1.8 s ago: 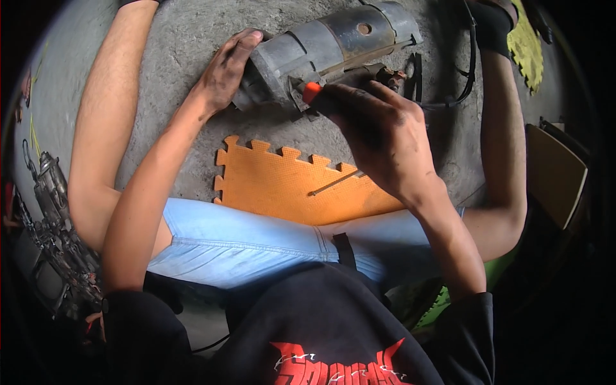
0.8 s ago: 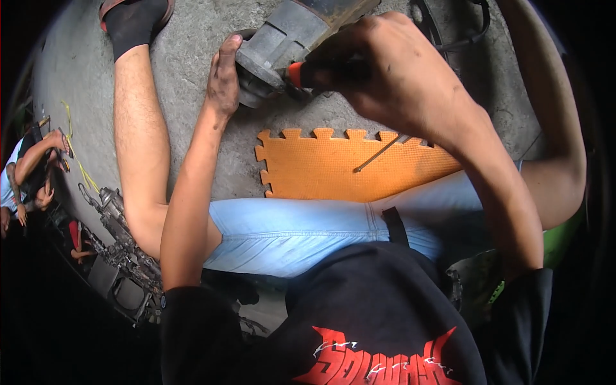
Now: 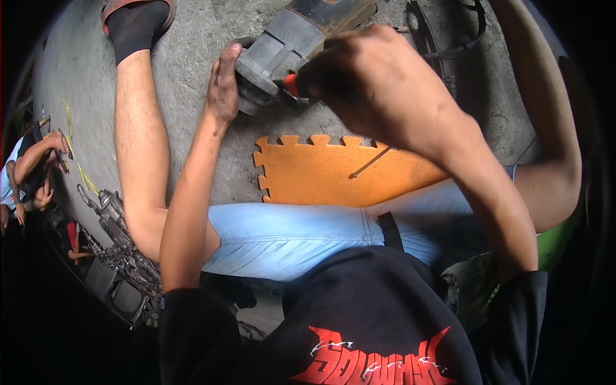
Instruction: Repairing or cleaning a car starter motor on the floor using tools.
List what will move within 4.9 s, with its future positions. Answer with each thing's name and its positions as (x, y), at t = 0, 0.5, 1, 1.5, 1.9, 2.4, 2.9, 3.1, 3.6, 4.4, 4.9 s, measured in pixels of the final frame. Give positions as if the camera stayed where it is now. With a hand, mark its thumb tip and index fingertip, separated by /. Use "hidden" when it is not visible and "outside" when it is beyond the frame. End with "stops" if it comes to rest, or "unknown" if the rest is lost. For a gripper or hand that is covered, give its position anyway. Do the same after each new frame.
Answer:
grey starter motor with cable: (308, 27) (309, 36) (313, 35) (313, 31) (318, 36) (316, 40) (306, 54) (302, 53) (306, 47) (314, 43) (313, 36)
red and black utility knife: (318, 83) (298, 93) (293, 95) (328, 74) (384, 19) (318, 18) (221, 17) (233, 20) (233, 4) (371, 109) (360, 141)
left hand: (232, 43)/(261, 45) (233, 45)/(259, 51) (239, 46)/(261, 46) (241, 45)/(261, 52) (231, 52)/(233, 47) (268, 92)/(236, 49) (287, 92)/(245, 55) (287, 91)/(247, 54) (291, 97)/(248, 50) (267, 74)/(242, 50) (269, 72)/(237, 55)
right hand: (334, 81)/(328, 76) (321, 106)/(329, 96) (315, 125)/(318, 106) (343, 81)/(331, 65) (406, 33)/(407, 7) (338, 33)/(338, 1) (247, 14)/(226, 1) (263, 20)/(240, 12) (225, 5)/outside (378, 127)/(369, 92) (376, 139)/(378, 122)

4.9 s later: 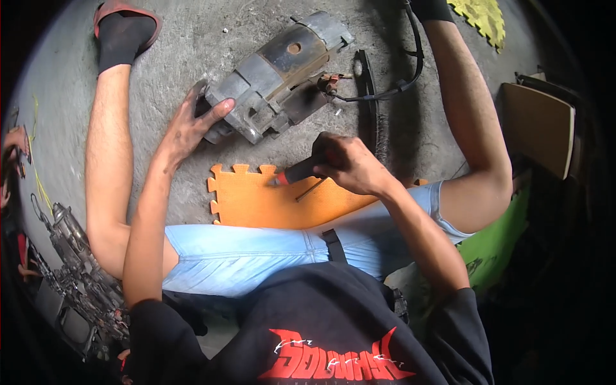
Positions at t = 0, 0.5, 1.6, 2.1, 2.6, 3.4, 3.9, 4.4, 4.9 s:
grey starter motor with cable: (272, 77) (278, 81) (276, 80) (273, 85) (282, 81) (263, 55) (245, 42) (251, 56) (265, 82)
red and black utility knife: (303, 170) (315, 168) (314, 171) (317, 172) (316, 160) stops
left hand: (233, 107)/(204, 85) (241, 104)/(205, 85) (240, 104)/(203, 89) (242, 108)/(202, 85) (210, 97)/(235, 107) (151, 64)/(157, 78) (158, 62)/(151, 66) (188, 87)/(167, 83) (184, 97)/(192, 101)
right hand: (316, 168)/(318, 154) (327, 170)/(328, 159) (326, 173)/(326, 163) (335, 177)/(331, 159) (324, 8)/(341, 11) (349, 7)/(339, 22) (342, 11)/outside (350, 24)/(335, 18) (174, 13)/outside

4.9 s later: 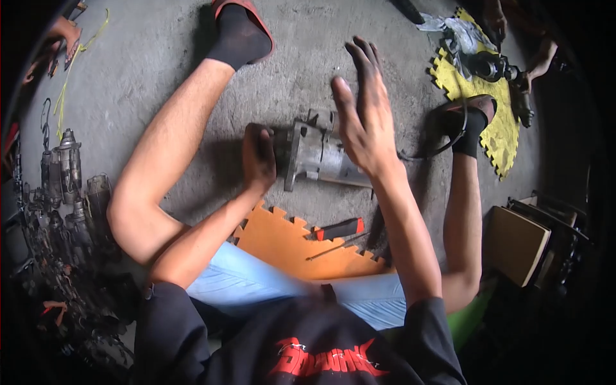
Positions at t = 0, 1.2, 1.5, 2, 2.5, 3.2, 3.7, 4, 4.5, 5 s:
grey starter motor with cable: (332, 156) (327, 154) (335, 155) (324, 144) (330, 151) (332, 156) (336, 178) (335, 193) (339, 185) (334, 179)
left hand: (265, 131)/(267, 136) (282, 133)/(270, 122) (280, 131)/(270, 126) (267, 118)/(258, 130) (272, 128)/(263, 132) (278, 132)/(258, 118) (279, 152)/(266, 152) (272, 180)/(247, 167) (273, 157)/(257, 128) (274, 146)/(258, 135)
right hand: (333, 83)/(355, 48) (302, 84)/(321, 50) (313, 93)/(323, 76) (363, 108)/(364, 117) (355, 111)/(370, 121) (376, 154)/(385, 148) (377, 199)/(381, 185) (368, 221)/(372, 212) (367, 212)/(377, 200) (367, 214)/(382, 196)

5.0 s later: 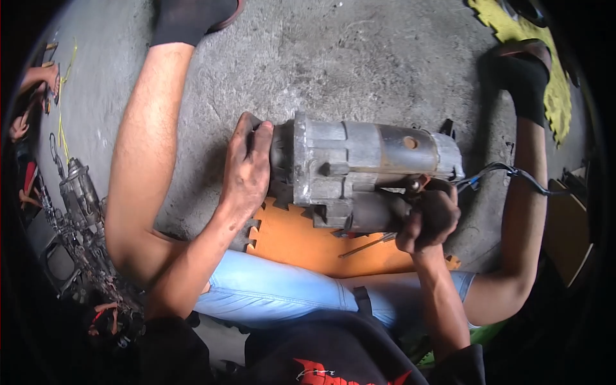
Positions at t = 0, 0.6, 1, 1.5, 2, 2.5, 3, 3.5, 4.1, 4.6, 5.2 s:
grey starter motor with cable: (361, 166) (370, 165) (362, 164) (358, 165) (366, 140) (367, 110) (365, 163) (359, 169) (360, 177) (360, 173) (365, 175)
long thin metal bolt: (366, 246) (366, 246) (366, 246) (366, 246) (366, 246) (366, 246) (366, 246) (376, 235) (374, 237) (415, 225) (375, 235)
left hand: (271, 131)/(255, 114) (275, 139)/(281, 112) (267, 118)/(253, 112) (267, 120)/(254, 110) (278, 98)/(272, 83) (308, 78)/(277, 63) (300, 181)/(285, 107) (303, 198)/(299, 119) (300, 206)/(300, 129) (287, 184)/(300, 132) (291, 197)/(297, 128)
right hand: (411, 208)/(431, 187) (433, 204)/(445, 176) (409, 196)/(425, 180) (401, 197)/(420, 178) (414, 149)/(433, 122) (417, 93)/(431, 78) (390, 196)/(411, 171) (367, 253)/(359, 243) (369, 256)/(358, 243) (377, 226)/(367, 223) (351, 220)/(350, 210)

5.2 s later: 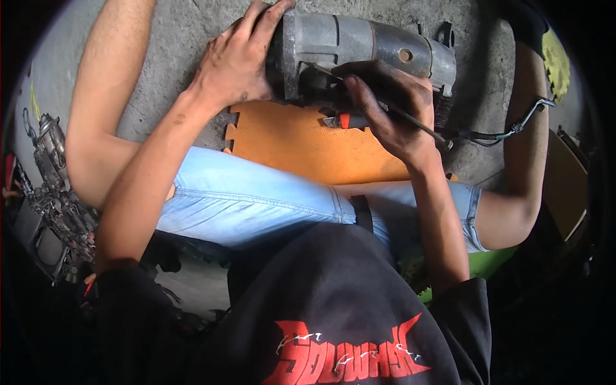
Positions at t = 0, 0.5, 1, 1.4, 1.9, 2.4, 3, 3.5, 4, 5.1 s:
grey starter motor with cable: (361, 53) (360, 53) (362, 50) (360, 52) (361, 53) (361, 58) (356, 51) (356, 52) (350, 54) (347, 58)
long thin metal bolt: (380, 106) (376, 109) (379, 103) (376, 105) (377, 107) (376, 117) (364, 109) (345, 118) (308, 148) (311, 161)
right hand: (350, 83)/(349, 74) (348, 86)/(352, 83) (349, 81)/(357, 83) (345, 87)/(356, 90) (349, 89)/(360, 91) (344, 88)/(355, 90) (331, 86)/(340, 75) (323, 100)/(333, 83) (288, 129)/(309, 96) (291, 138)/(303, 112)

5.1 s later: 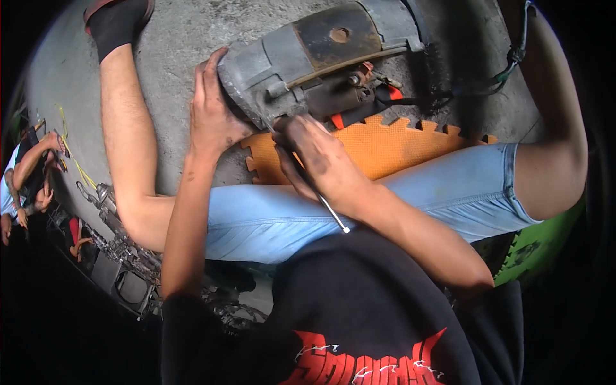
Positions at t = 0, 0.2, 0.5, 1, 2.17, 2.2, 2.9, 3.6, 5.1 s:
long thin metal bolt: (303, 175) (325, 161) (315, 158) (317, 142) (323, 141) (318, 137) (329, 133) (333, 117) (334, 120)
right hand: (280, 160)/(277, 136) (295, 139)/(288, 118) (293, 132)/(280, 118) (295, 112)/(288, 95) (294, 116)/(281, 100) (294, 116)/(281, 100) (291, 111)/(295, 102) (291, 93)/(300, 97) (290, 112)/(298, 107)

